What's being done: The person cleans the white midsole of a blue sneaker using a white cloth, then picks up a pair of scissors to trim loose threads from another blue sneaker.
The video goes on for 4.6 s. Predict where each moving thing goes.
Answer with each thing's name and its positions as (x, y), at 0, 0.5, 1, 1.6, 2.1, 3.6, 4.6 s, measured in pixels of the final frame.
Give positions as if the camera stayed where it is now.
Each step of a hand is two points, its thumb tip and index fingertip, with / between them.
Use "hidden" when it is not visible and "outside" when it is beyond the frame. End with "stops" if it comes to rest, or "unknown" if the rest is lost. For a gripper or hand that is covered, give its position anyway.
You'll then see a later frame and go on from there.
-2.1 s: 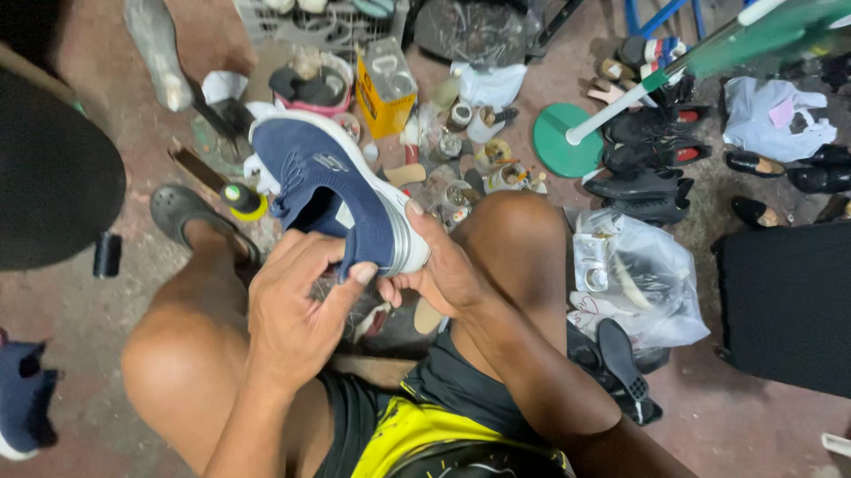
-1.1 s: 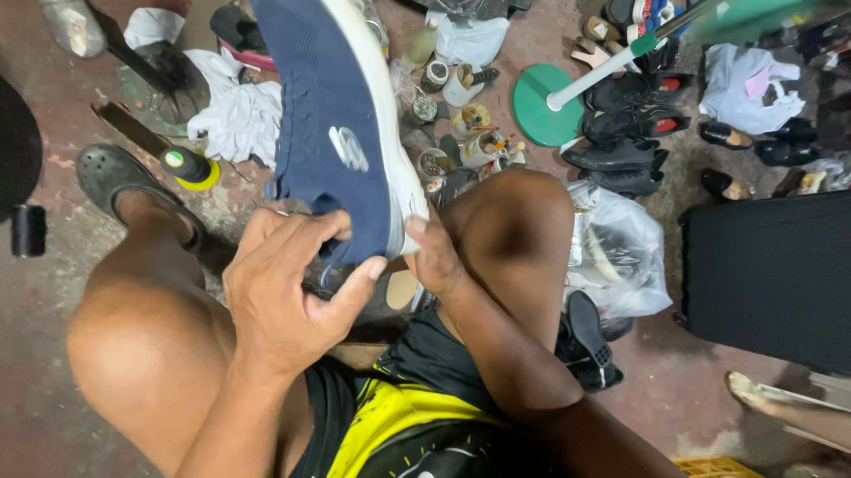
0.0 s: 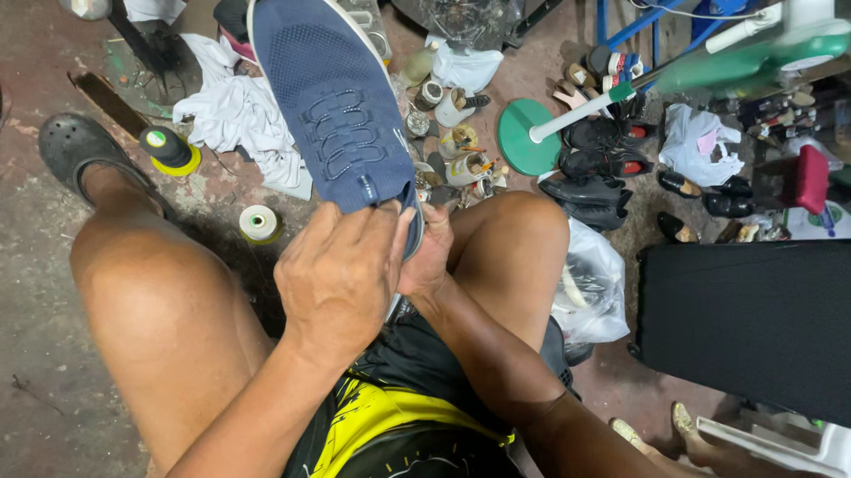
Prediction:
navy blue sneaker with white sole: (335, 119) (312, 162) (319, 182) (344, 144) (354, 131) (364, 168) (362, 157)
left hand: (410, 220)/(394, 214) (368, 229)/(353, 219) (364, 217)/(344, 205) (389, 225)/(280, 112) (400, 262)/(295, 116) (365, 227)/(332, 147) (377, 250)/(308, 141)
right hand: (427, 199)/(379, 190) (408, 191)/(360, 226) (403, 192)/(355, 235) (429, 194)/(376, 194) (442, 204)/(389, 176) (413, 237)/(380, 216) (390, 258)/(382, 187)

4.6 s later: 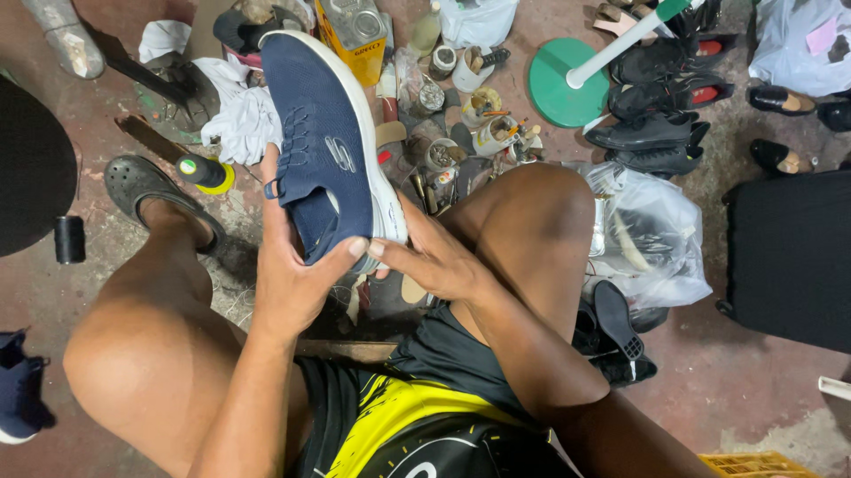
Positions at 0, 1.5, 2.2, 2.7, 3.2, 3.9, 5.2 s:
navy blue sneaker with white sole: (330, 149) (343, 160) (382, 292) (355, 287) (364, 300) (357, 300) (367, 295)
left hand: (360, 241)/(271, 143) (383, 277)/(284, 143) (387, 324)/(364, 233) (337, 241)/(349, 210) (345, 250)/(346, 228) (353, 251)/(363, 231) (337, 249)/(354, 241)
right hand: (374, 247)/(362, 175) (397, 207)/(361, 193) (383, 262)/(379, 283) (405, 225)/(366, 227) (372, 250)/(374, 211) (385, 233)/(362, 220) (361, 269)/(355, 219)

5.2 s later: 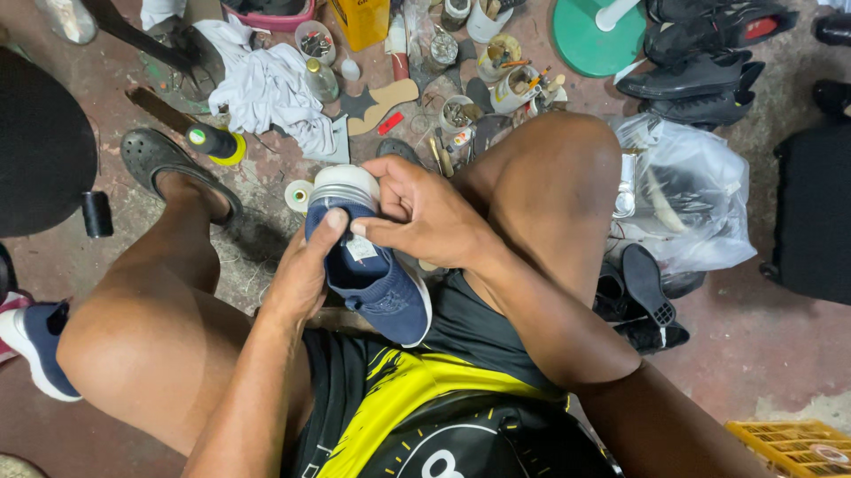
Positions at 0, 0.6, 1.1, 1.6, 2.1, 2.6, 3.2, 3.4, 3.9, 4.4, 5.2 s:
navy blue sneaker with white sole: (368, 259) (373, 260) (377, 261) (375, 258) (369, 255) (357, 261) (351, 217) (348, 216) (347, 218) (358, 227) (354, 223)
left hand: (335, 212)/(356, 203) (354, 209)/(372, 214) (345, 219)/(366, 200) (377, 237)/(358, 201) (306, 205)/(342, 180) (291, 193)/(354, 200) (298, 221)/(329, 168) (294, 203)/(325, 168) (303, 204)/(328, 164) (370, 242)/(304, 151) (337, 183)/(321, 148)
right hand: (358, 233)/(351, 180) (369, 212)/(362, 180) (377, 206)/(359, 176) (368, 221)/(360, 170) (373, 257)/(366, 155) (379, 235)/(373, 170) (394, 210)/(371, 199) (380, 208)/(367, 209) (393, 210)/(364, 204) (383, 195)/(362, 175) (368, 173)/(373, 114)

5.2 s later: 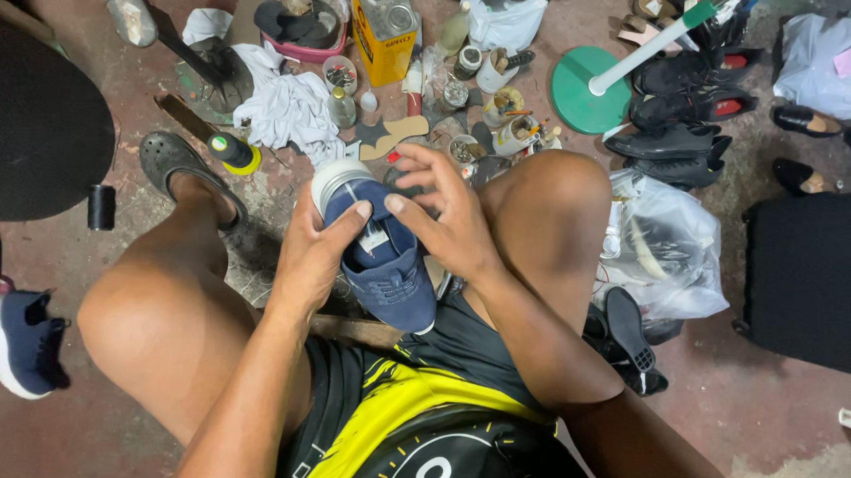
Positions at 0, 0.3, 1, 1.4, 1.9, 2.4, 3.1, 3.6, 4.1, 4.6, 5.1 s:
navy blue sneaker with white sole: (375, 248) (372, 241) (361, 244) (347, 245) (349, 245) (340, 236) (352, 238) (351, 238) (345, 243) stops
left hand: (365, 209)/(351, 178) (370, 194)/(336, 150) (363, 202)/(330, 143) (355, 202)/(315, 136) (333, 192)/(318, 140) (320, 194)/(301, 133) (300, 185)/(320, 138) (337, 199)/(320, 146) (315, 184)/(318, 148) (316, 192)/(315, 148) (337, 203)/(318, 156)
right hand: (397, 203)/(405, 152) (396, 180)/(369, 162) (372, 182)/(358, 155) (384, 170)/(352, 154) (359, 180)/(346, 147) (357, 185)/(332, 159) (349, 179)/(337, 146) (354, 179)/(342, 146) (353, 206)/(365, 134) (365, 200)/(345, 188) (353, 189)/(364, 161)

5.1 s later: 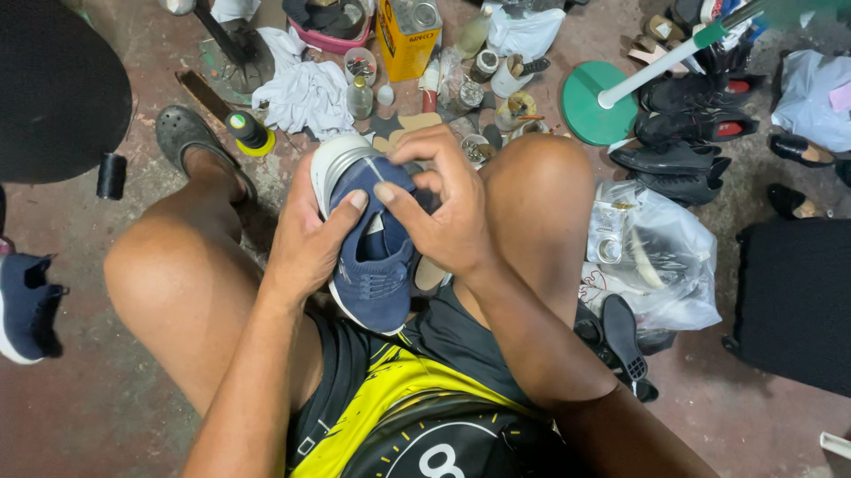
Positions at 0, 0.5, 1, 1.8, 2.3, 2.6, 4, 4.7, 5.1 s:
navy blue sneaker with white sole: (366, 236) (384, 227) (426, 212) (279, 261) (287, 264) (287, 268) (387, 242) (400, 242) (397, 252)
left hand: (363, 198)/(346, 150) (355, 205)/(347, 160) (342, 190)/(347, 150) (233, 205)/(228, 206) (233, 200)/(226, 198) (235, 207)/(226, 204) (351, 274)/(345, 254) (379, 254)/(374, 249) (384, 259)/(369, 251)
right hand: (383, 186)/(398, 158) (377, 203)/(389, 196) (379, 211)/(379, 179) (473, 332)/(475, 331) (469, 357)/(467, 347) (473, 354)/(471, 345) (504, 337)/(511, 337) (511, 348)/(518, 351) (508, 363)/(502, 368)

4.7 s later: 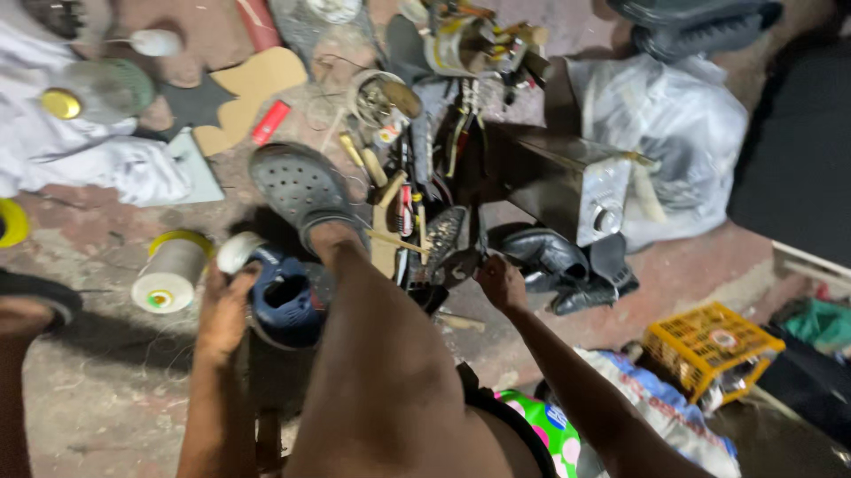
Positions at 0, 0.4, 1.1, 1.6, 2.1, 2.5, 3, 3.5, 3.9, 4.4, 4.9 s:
navy blue sneaker with white sole: (275, 295) (274, 296) (253, 286) stops
metal scissors: (483, 246) (470, 265) (436, 252) (380, 224) (276, 194) (135, 210) (334, 158) (266, 242) (190, 242) (111, 245) (134, 245)
crumpled white cloth: (73, 139) (73, 139) (5, 132) (2, 130) (4, 129) outside outside outside outside outside outside
left hand: (253, 262)/(243, 240) (267, 254)/(237, 233) (188, 190)/(169, 192) (108, 220)/(114, 217) (121, 225)/(160, 209) (133, 239)/(158, 227) (125, 247)/(142, 240) (98, 254)/(92, 237) (76, 270)/(88, 254) (86, 276)/(107, 267) (121, 271)/(127, 266)
right hand: (472, 262)/(481, 262) (474, 288)/(469, 294) (466, 305)/(464, 313) (437, 267)/(433, 284) (318, 246)/(302, 212) (213, 233)/(204, 227) (381, 205)/(394, 174) (346, 253)/(363, 260) (288, 256)/(316, 271) (231, 266)/(247, 272) (241, 264)/(290, 281)

